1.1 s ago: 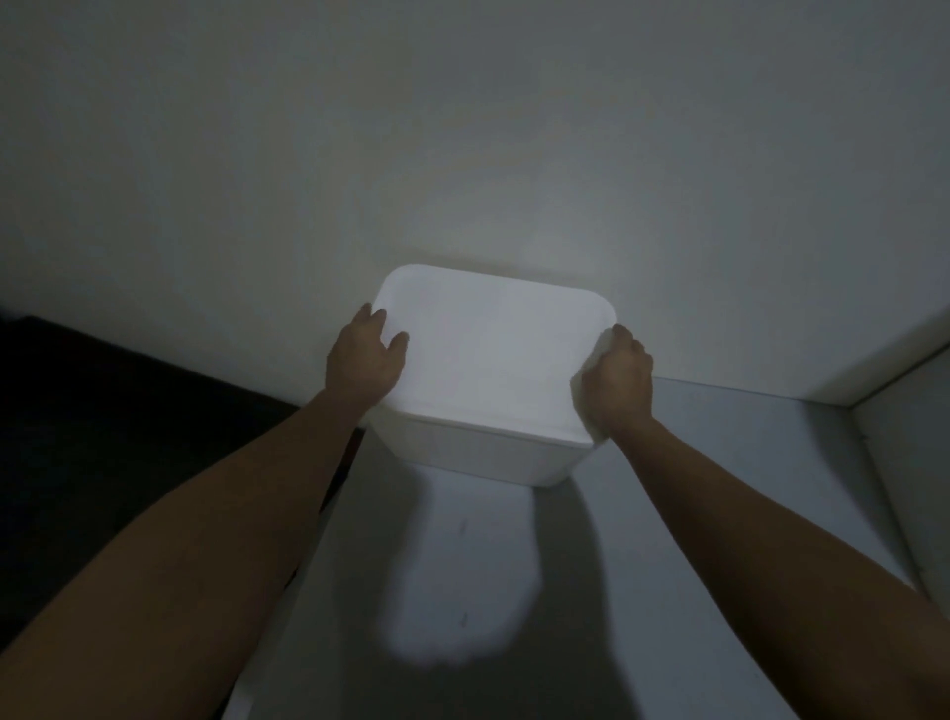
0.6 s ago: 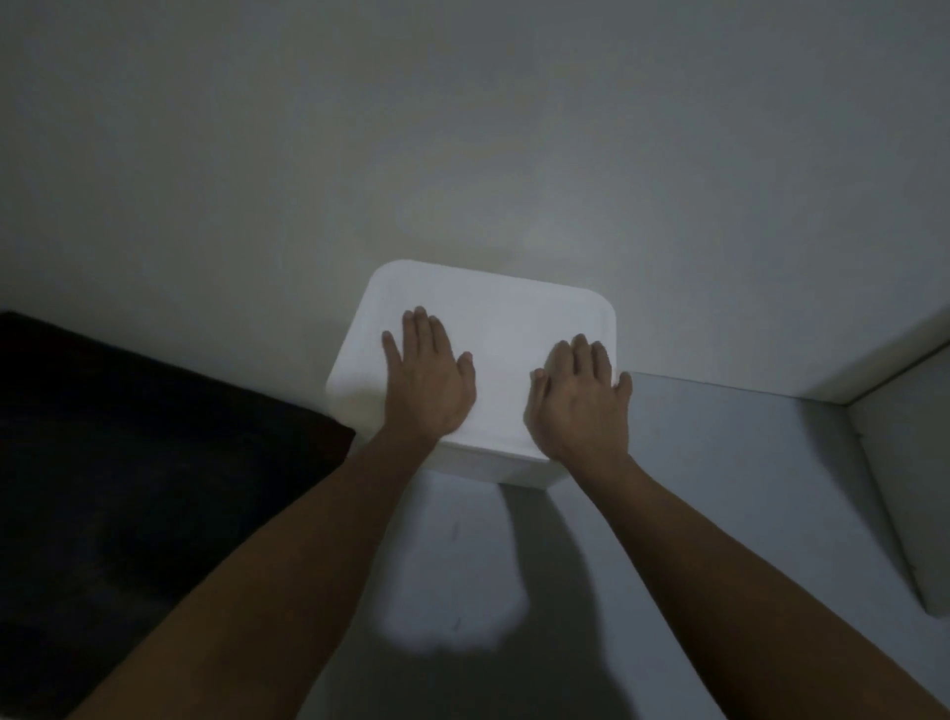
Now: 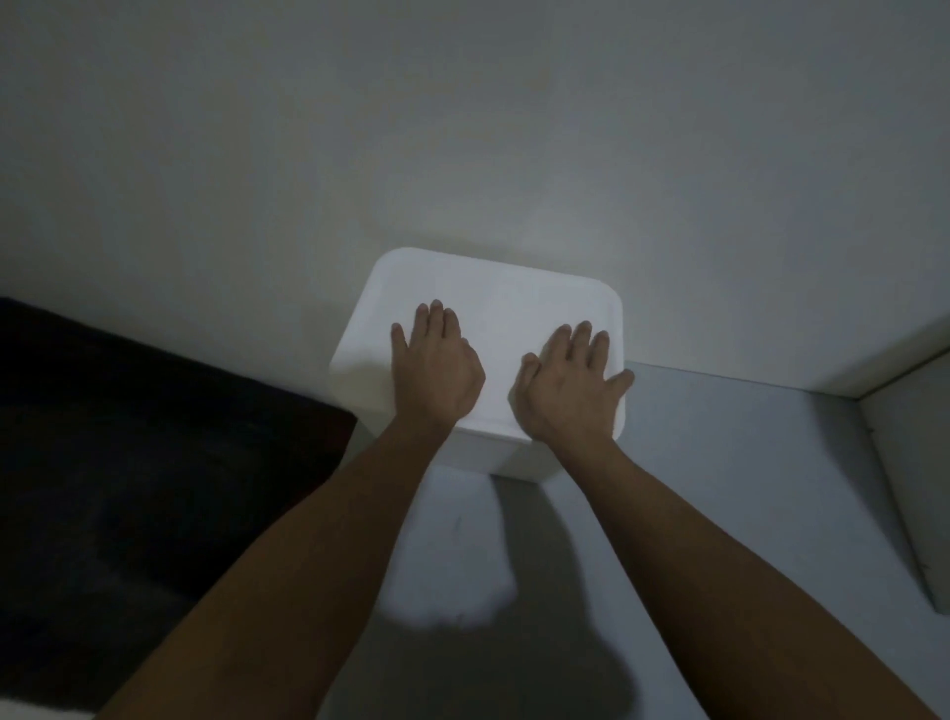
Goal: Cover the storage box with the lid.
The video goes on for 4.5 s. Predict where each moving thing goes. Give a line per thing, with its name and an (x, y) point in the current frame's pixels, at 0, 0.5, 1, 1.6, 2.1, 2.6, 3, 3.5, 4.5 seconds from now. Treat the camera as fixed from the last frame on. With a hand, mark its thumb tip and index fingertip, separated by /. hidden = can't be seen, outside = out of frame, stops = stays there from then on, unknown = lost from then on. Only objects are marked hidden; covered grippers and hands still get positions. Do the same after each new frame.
white plastic lid: (485, 346) (482, 346) (488, 347) (489, 368) (493, 367) (488, 369) (490, 366) (488, 363) (484, 355)
left hand: (460, 341)/(445, 312) (425, 333)/(404, 301) (430, 295)/(415, 269) (458, 314)/(467, 277) (480, 313)/(485, 275) (394, 341)/(364, 300) (387, 352)/(361, 335) (463, 384)/(406, 361) (429, 445)/(430, 328)
right hand: (536, 358)/(572, 329) (537, 334)/(585, 302) (542, 307)/(577, 285) (536, 323)/(562, 282) (524, 325)/(551, 285) (582, 361)/(637, 332) (590, 366)/(621, 367) (540, 401)/(593, 372) (533, 475)/(587, 356)

